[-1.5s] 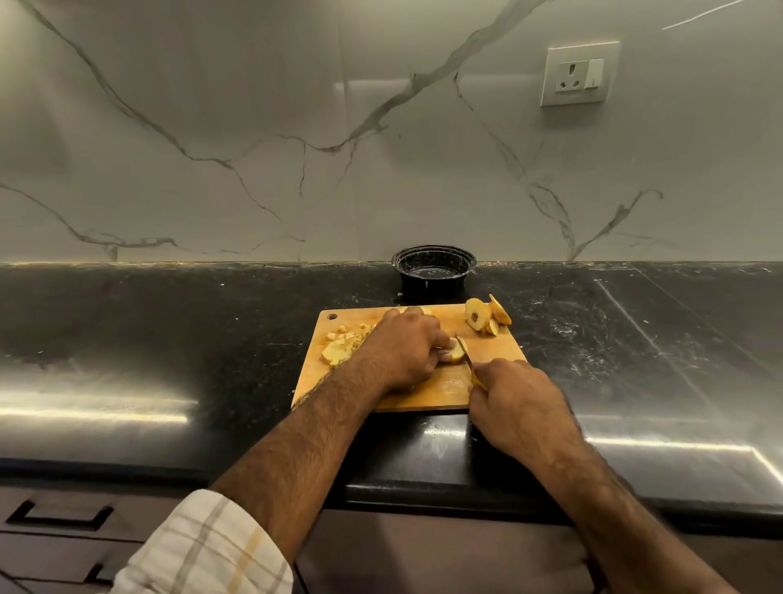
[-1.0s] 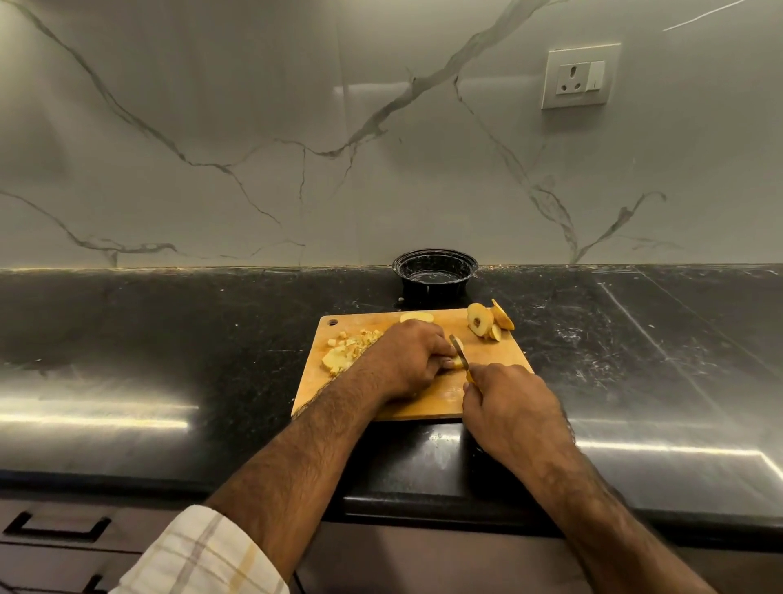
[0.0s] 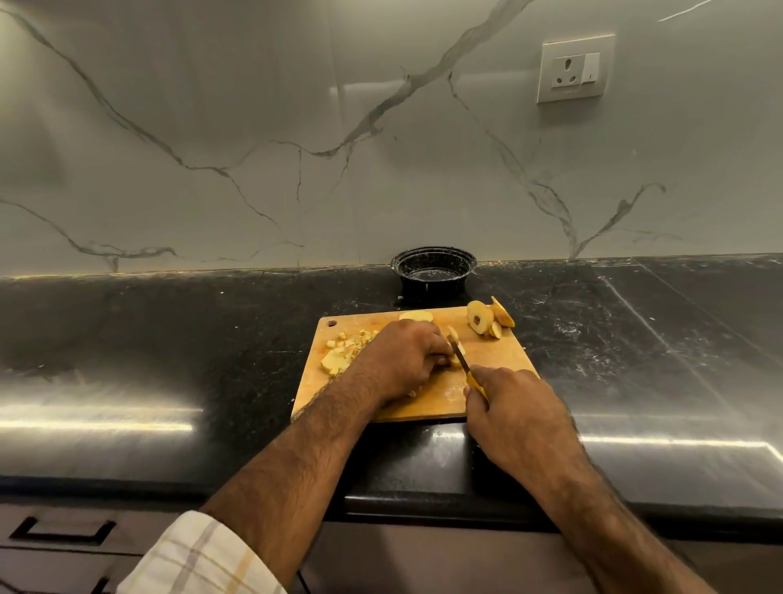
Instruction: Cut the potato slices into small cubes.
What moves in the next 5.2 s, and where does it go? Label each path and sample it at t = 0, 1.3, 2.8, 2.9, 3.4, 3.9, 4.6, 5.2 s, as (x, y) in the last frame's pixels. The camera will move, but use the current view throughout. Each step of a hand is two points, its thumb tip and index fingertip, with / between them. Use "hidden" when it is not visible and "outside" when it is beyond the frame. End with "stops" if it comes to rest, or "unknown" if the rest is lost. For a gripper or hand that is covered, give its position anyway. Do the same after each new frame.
small yellow-handled knife: (469, 372) (459, 357) (467, 372) (464, 366) (453, 355) (489, 352) (511, 364) (512, 366)
left hand: (445, 354)/(454, 347) (442, 351)/(450, 347) (436, 349)/(447, 345) (436, 347)/(446, 344) (439, 346)/(450, 340) (432, 340)/(441, 338) (451, 341)/(463, 339) (449, 338)/(471, 345)
right hand: (465, 376)/(466, 376) (460, 373)/(461, 377) (466, 380)/(468, 385) (461, 375)/(466, 379) (454, 371)/(456, 378) (492, 357)/(490, 352) (509, 366)/(508, 346) (511, 366)/(509, 356)

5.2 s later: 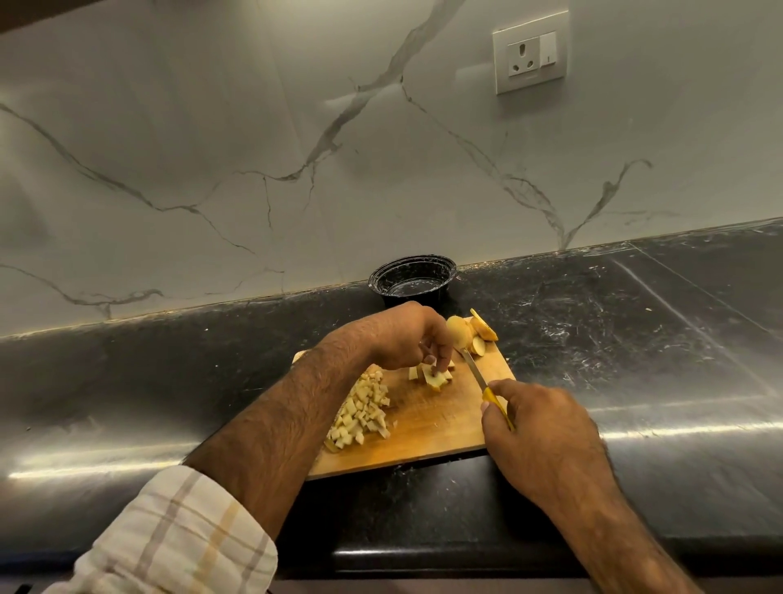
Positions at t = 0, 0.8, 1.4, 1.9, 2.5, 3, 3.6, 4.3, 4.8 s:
potato slice with a small blemish: (433, 374) (442, 368) (448, 363) (446, 359) (438, 360) (437, 366) stops
left hand: (423, 358)/(446, 364) (443, 380)/(435, 365) (437, 363)/(433, 359) (453, 354)/(446, 346) (457, 368)/(447, 363) (430, 362)/(436, 350) (407, 367)/(439, 335) (417, 369)/(416, 359) (417, 365)/(419, 363)
right hand: (480, 389)/(482, 375) (477, 392)/(482, 383) (484, 395)/(487, 396) (498, 398)/(499, 389) (500, 397)/(499, 390) (486, 396)/(485, 391) (490, 396)/(490, 390) (486, 391)/(485, 386) (484, 393)/(484, 387)

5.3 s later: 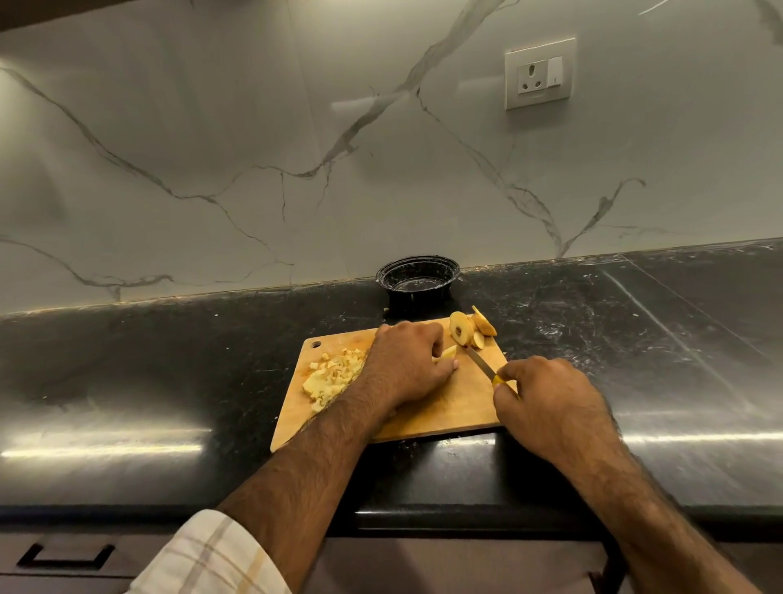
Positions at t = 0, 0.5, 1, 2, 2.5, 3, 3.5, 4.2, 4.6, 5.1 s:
small yellow-handled knife: (493, 376) (487, 373) (477, 366) (472, 373) (469, 372) (470, 373) (463, 371) (462, 367) (456, 369) (446, 367)
potato slice with a small blemish: (447, 355) (439, 357) (423, 352) stops
left hand: (460, 355)/(442, 353) (435, 359)/(427, 363) (435, 366)/(420, 331) (434, 361)/(429, 324) (427, 365)/(426, 351) (429, 359)/(424, 346) (423, 364)/(425, 339) (412, 350)/(415, 340) (431, 362)/(434, 335) (435, 356)/(434, 350)
right hand: (497, 377)/(495, 371) (492, 374)/(492, 372) (480, 370)/(479, 366) (473, 374)/(475, 370) (471, 374)/(473, 366) (472, 375)/(475, 370) (459, 376)/(464, 365) (456, 368)/(464, 360) (451, 372)/(456, 363) (441, 370)/(443, 349)

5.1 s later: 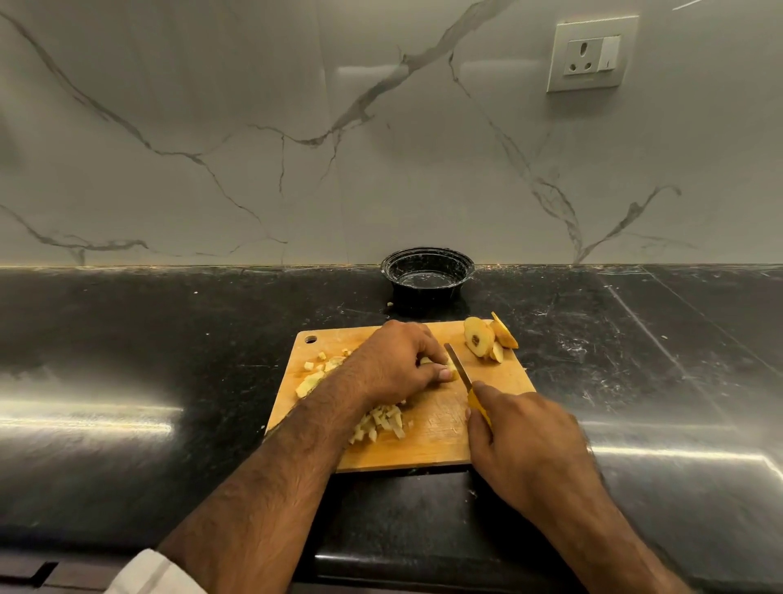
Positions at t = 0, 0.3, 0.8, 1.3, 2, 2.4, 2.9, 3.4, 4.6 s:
small yellow-handled knife: (470, 388) (458, 371) (476, 392) (453, 375) (461, 382) (445, 373) (462, 402) (443, 381) (443, 393)
left hand: (452, 369)/(449, 361) (448, 370)/(446, 364) (448, 367)/(446, 346) (439, 375)/(439, 358) (439, 375)/(437, 346) (438, 374)/(438, 358) (439, 373)/(436, 355) (430, 375)/(432, 367) (421, 371)/(433, 369)
right hand: (467, 393)/(465, 365) (456, 398)/(453, 390) (469, 407)/(473, 410) (450, 389)/(451, 386) (456, 393)/(459, 384) (448, 393)/(448, 392) (464, 422)/(463, 407) (441, 390)/(440, 390) (442, 414)/(441, 407)

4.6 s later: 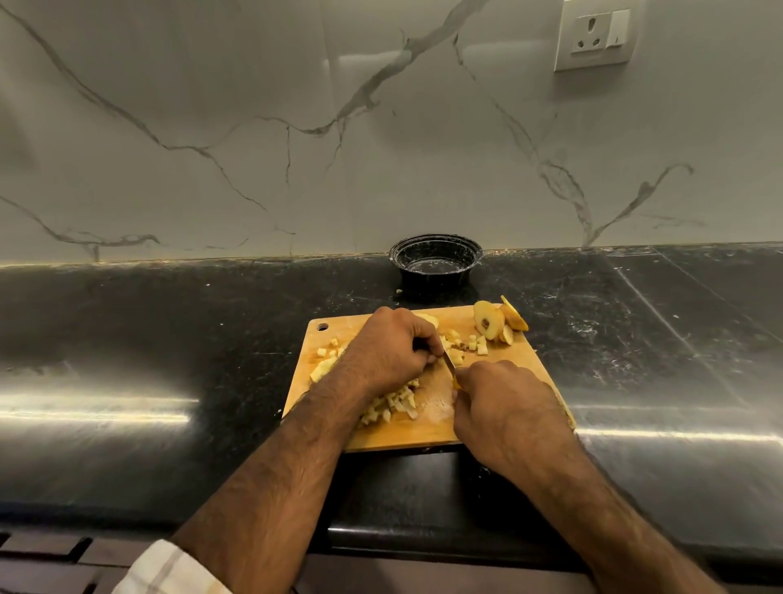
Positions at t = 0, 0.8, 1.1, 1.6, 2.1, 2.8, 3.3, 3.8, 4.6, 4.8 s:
small yellow-handled knife: (454, 374) (481, 356) (488, 358) (483, 361) (484, 359) (486, 370) (494, 360) (498, 360) (461, 362) (438, 370)
potato slice with a small blemish: (459, 349) (458, 353) (458, 353) (458, 353) (458, 353) (447, 359) (448, 357) (448, 357) (425, 361) (413, 371)
left hand: (431, 354)/(444, 352) (430, 340)/(432, 323) (428, 340)/(442, 319) (428, 340)/(435, 336) (381, 306)/(392, 305) (442, 332)/(434, 330) (443, 333)/(434, 331) (435, 330)/(428, 327) (400, 313)/(402, 311) (397, 313)/(399, 311)
right hand: (453, 393)/(453, 387) (488, 360)/(483, 352) (492, 359)/(485, 339) (487, 362)/(481, 349) (486, 359)/(484, 348) (489, 372)/(487, 365) (495, 364)/(492, 350) (498, 366)/(493, 349) (463, 365)/(457, 351) (446, 375)/(436, 355)

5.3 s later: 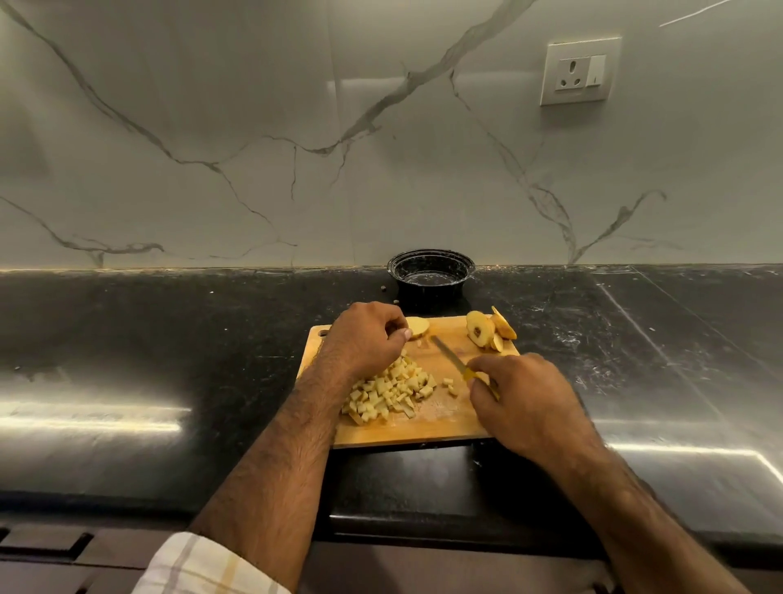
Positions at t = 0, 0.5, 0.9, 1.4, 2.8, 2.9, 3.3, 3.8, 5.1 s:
small yellow-handled knife: (465, 371) (457, 375) (476, 365) (514, 343) (487, 365) (488, 366) (471, 366) (468, 370) (462, 376)
plain round potato slice: (414, 326) (414, 326) (421, 325) (484, 326) stops
round potato slice with a dark center: (478, 328) (478, 328) (478, 328) hidden (452, 342) (450, 351) (454, 362) stops
left hand: (408, 327)/(407, 325) (395, 313)/(393, 313) (425, 324)/(425, 302) (493, 326)/(488, 316) (440, 330)/(452, 315) (442, 338)/(453, 333) (456, 362)/(459, 353) (463, 361)/(460, 356) (443, 365)/(447, 358)
right hand: (471, 373)/(467, 366) (461, 380)/(459, 369) (485, 369)/(484, 366) (520, 353)/(521, 347) (494, 376)/(490, 372) (495, 381)/(492, 371) (472, 378)/(470, 353) (474, 396)/(471, 395) (463, 385)/(457, 374)

